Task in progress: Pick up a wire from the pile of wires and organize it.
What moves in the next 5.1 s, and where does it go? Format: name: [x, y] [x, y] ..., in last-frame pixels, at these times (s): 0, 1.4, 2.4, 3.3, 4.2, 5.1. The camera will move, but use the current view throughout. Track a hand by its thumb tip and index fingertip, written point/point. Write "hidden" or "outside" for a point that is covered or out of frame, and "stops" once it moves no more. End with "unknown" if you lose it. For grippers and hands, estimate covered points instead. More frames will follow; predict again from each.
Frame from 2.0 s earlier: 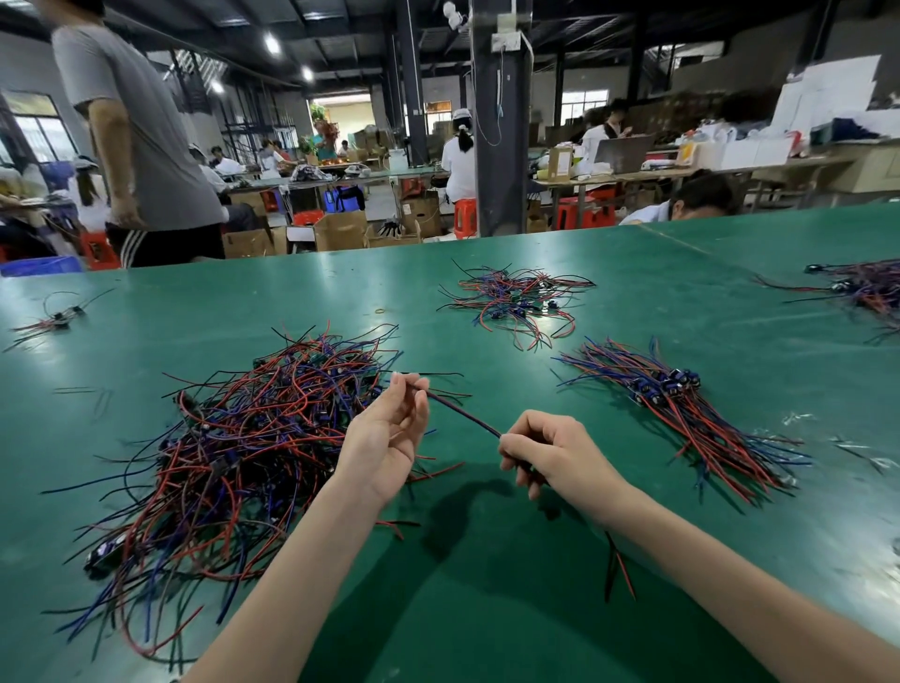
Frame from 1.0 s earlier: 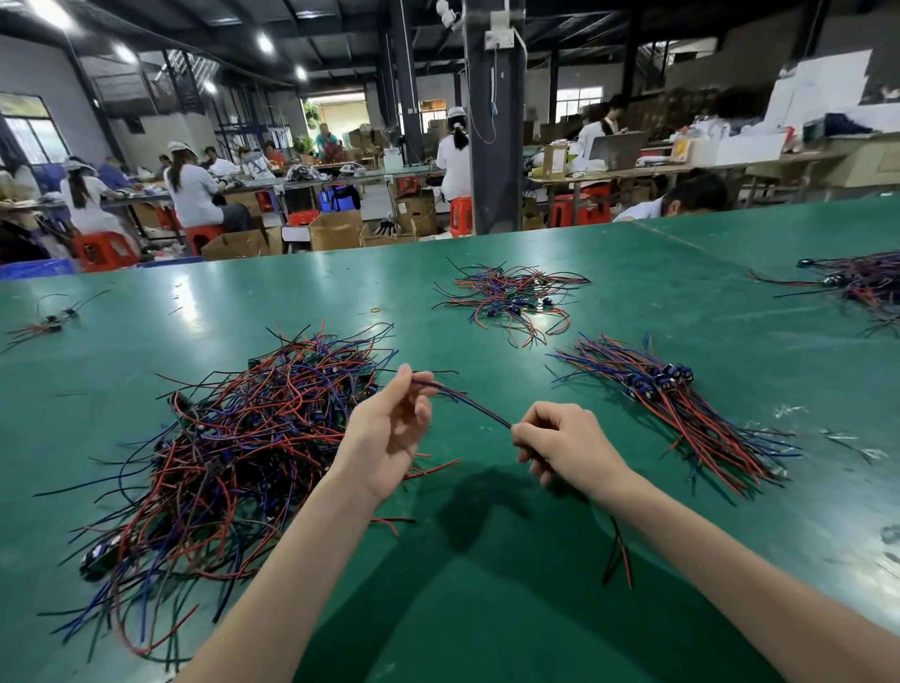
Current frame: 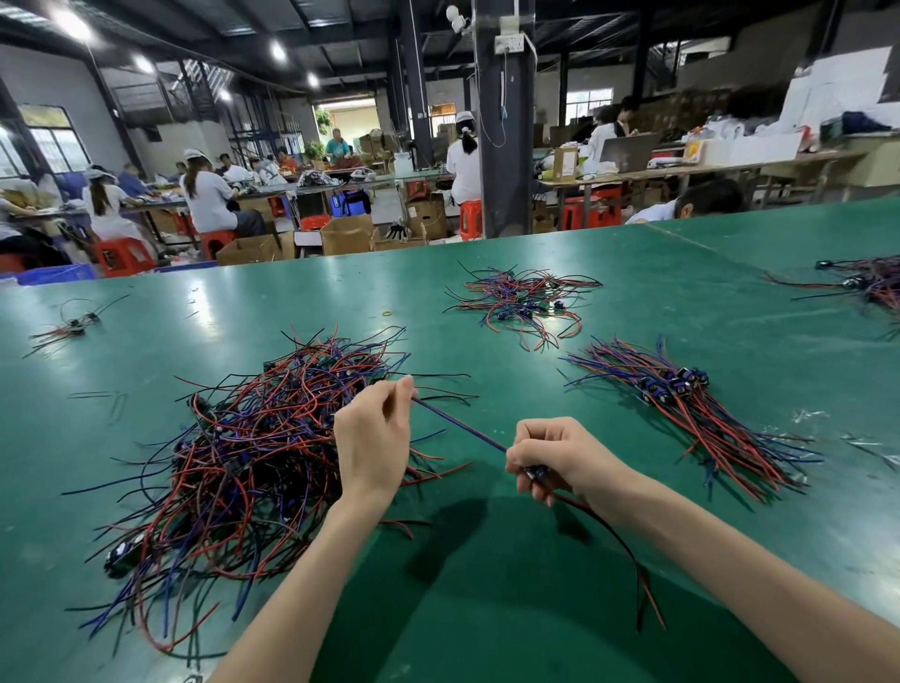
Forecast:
red, blue and black wire with small black module: [536, 470] [532, 475] [526, 484] [520, 423] [522, 417] [531, 405]
left hand: [406, 378]/[412, 398] [410, 383]/[420, 395] [399, 381]/[419, 404] [499, 429]/[505, 438] [518, 448]/[534, 456] [524, 448]/[534, 466]
right hand: [502, 464]/[523, 467] [508, 466]/[519, 473] [497, 476]/[512, 487] [507, 441]/[502, 417] [508, 423]/[504, 416] [520, 425]/[517, 405]

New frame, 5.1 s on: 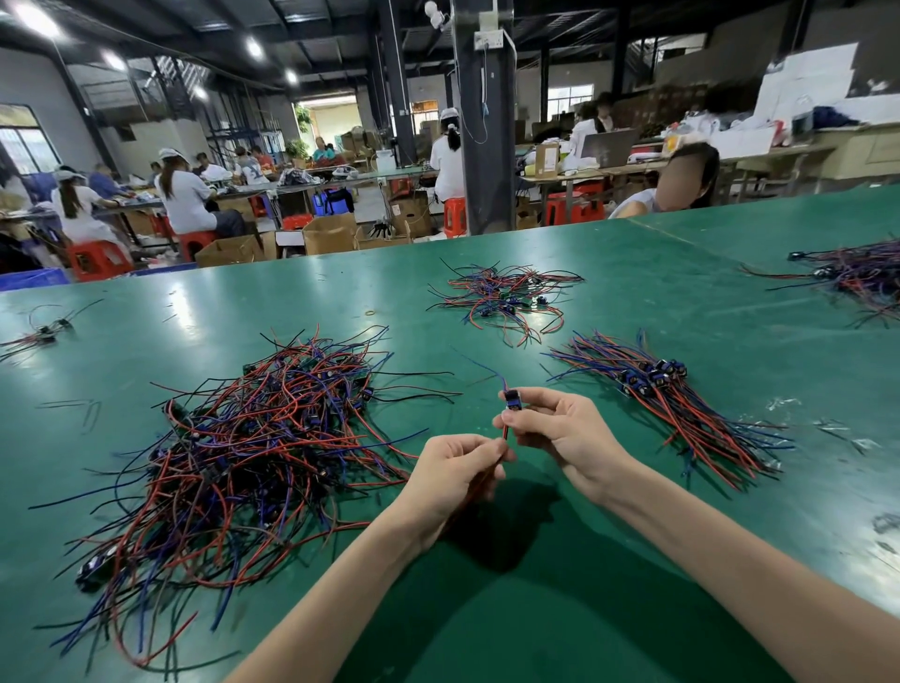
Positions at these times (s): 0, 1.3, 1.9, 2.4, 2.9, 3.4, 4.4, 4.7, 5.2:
red, blue and black wire with small black module: [512, 401] [522, 392] [544, 372] [559, 364] [551, 376] [538, 379] [569, 344] [565, 350] [575, 347]
left hand: [505, 444]/[516, 462] [503, 442]/[504, 467] [506, 458]/[520, 465] [515, 462]/[522, 488] [515, 440]/[534, 453] [524, 451]/[537, 472] [511, 450]/[530, 484] [509, 449]/[548, 486] [515, 453]/[528, 469]
right hand: [501, 421]/[498, 401] [511, 410]/[514, 397] [529, 388]/[536, 376] [543, 379]/[554, 367] [536, 394]/[549, 382] [524, 400]/[529, 386] [553, 361]/[557, 349] [552, 367]/[555, 356] [560, 362]/[567, 352]

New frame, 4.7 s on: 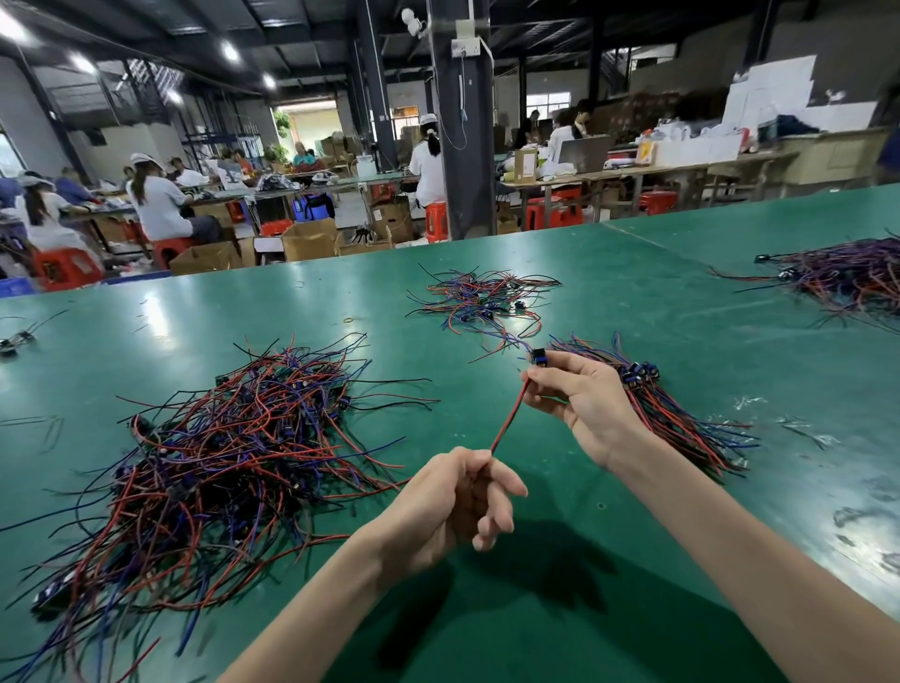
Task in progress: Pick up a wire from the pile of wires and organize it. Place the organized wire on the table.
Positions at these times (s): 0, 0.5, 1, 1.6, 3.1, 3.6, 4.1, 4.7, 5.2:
red, blue and black wire with small black module: hidden hidden hidden hidden hidden hidden [456, 351] [448, 425] [462, 451]
left hand: [485, 457]/[522, 495] [491, 462]/[504, 477] [492, 463]/[503, 485] [504, 464]/[511, 485] [212, 380]/[208, 348] [168, 375]/[182, 361] [432, 400]/[429, 377] [458, 472]/[444, 411] [482, 454]/[475, 463]
right hand: [527, 374]/[530, 363] [535, 369]/[541, 359] [534, 372]/[536, 361] [535, 369]/[535, 357] [501, 434]/[492, 430] [499, 433]/[489, 435] [473, 422]/[460, 426] [473, 441]/[457, 406] [487, 427]/[458, 415]

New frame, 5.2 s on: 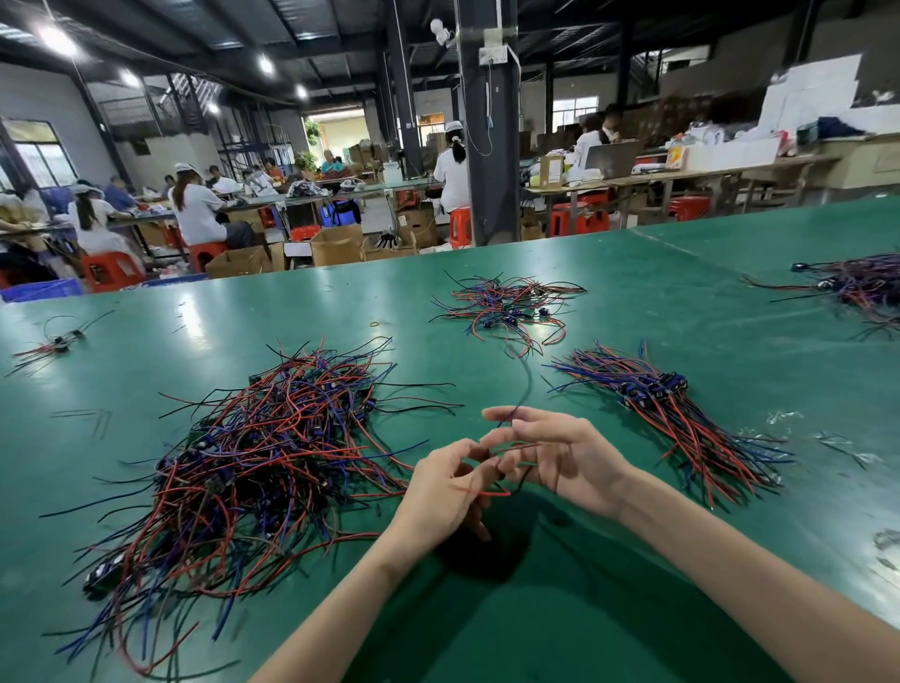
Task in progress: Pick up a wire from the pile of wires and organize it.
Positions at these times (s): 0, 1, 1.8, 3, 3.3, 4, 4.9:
red, blue and black wire with small black module: [485, 456] [492, 448] [497, 470] [502, 485] stops
left hand: [504, 459]/[497, 469] [488, 434]/[479, 440] [471, 420]/[460, 429] [440, 399]/[426, 416] [433, 395]/[419, 412] [392, 379]/[386, 393] [395, 378]/[379, 406]
right hand: [511, 433]/[481, 420] [484, 469]/[487, 457] [475, 462]/[480, 468] [475, 467]/[477, 490] [473, 463]/[478, 486] [478, 467]/[482, 491] [487, 465]/[486, 486]

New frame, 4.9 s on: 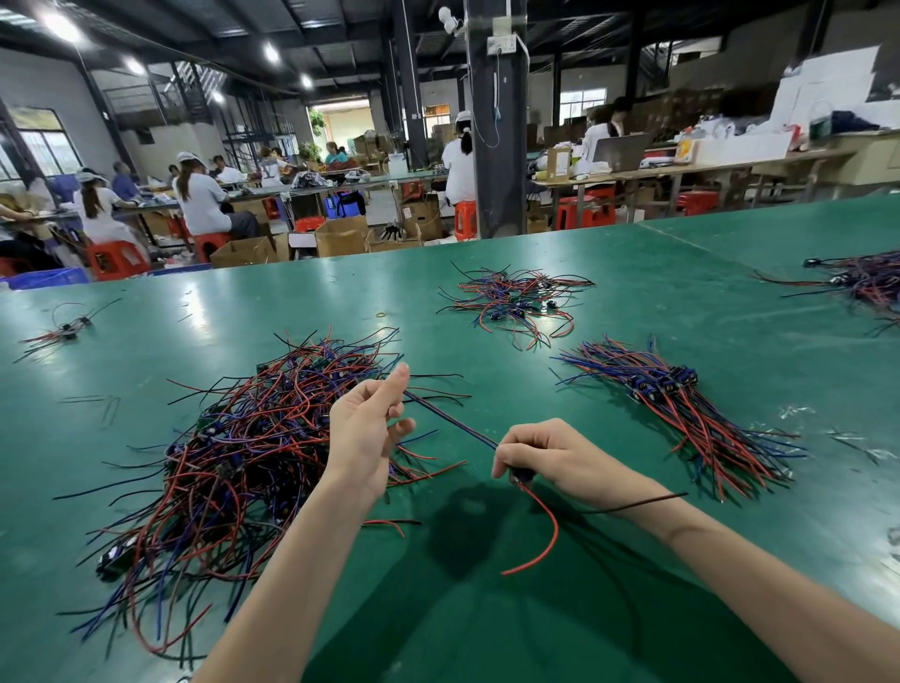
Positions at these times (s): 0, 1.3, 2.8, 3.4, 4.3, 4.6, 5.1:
red, blue and black wire with small black module: [517, 472] [500, 480] [493, 483] [497, 491] [503, 494] [500, 492] [496, 456]
left hand: [405, 366]/[389, 394] [391, 370]/[401, 385] [396, 379]/[383, 405] [393, 373]/[382, 400] [394, 374]/[392, 397] [393, 372]/[393, 391] [413, 372]/[421, 379]
right hand: [496, 454]/[496, 475] [482, 460]/[485, 488] [478, 471]/[480, 491] [476, 469]/[477, 495] [477, 475]/[480, 501] [472, 473]/[476, 495] [487, 475]/[472, 459]

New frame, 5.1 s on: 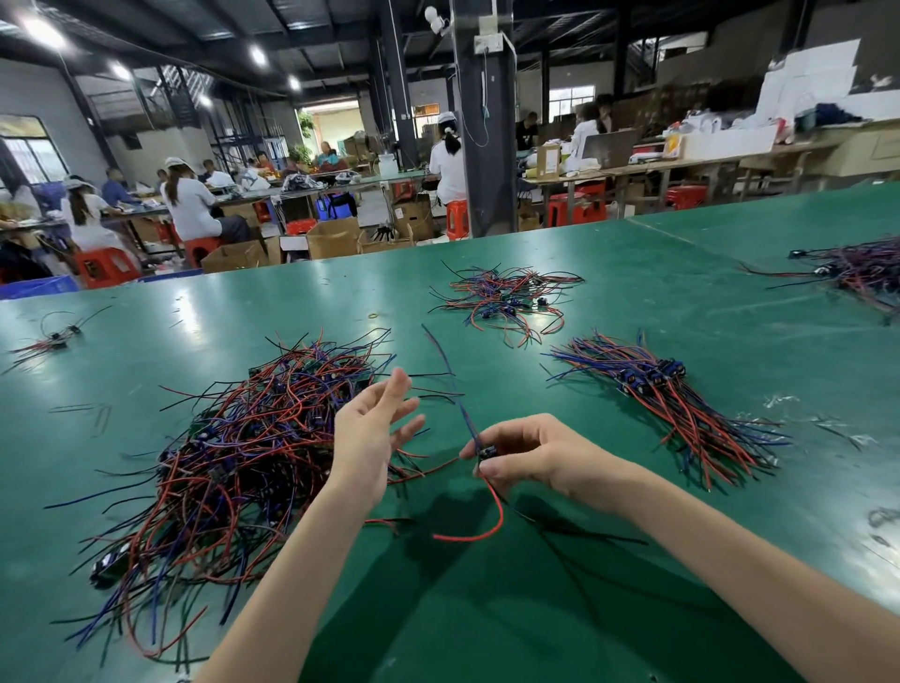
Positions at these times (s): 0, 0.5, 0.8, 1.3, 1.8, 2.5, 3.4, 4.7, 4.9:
red, blue and black wire with small black module: [487, 453] [504, 415] [504, 416] [502, 422] [515, 415] [529, 404] [550, 396] [557, 395] [558, 395]
left hand: [402, 373]/[411, 380] [497, 440]/[513, 441] [502, 445]/[514, 447] [500, 445]/[518, 446] [507, 448]/[523, 453] [514, 455]/[537, 461] [530, 464]/[553, 473] [551, 488]/[547, 512] [550, 478]/[548, 499]
right hand: [478, 472]/[463, 457] [493, 430]/[486, 413] [491, 427]/[484, 415] [491, 414]/[484, 415] [499, 434]/[494, 412] [510, 420]/[512, 397] [531, 407]/[534, 388] [540, 406]/[542, 387] [541, 406]/[543, 388]

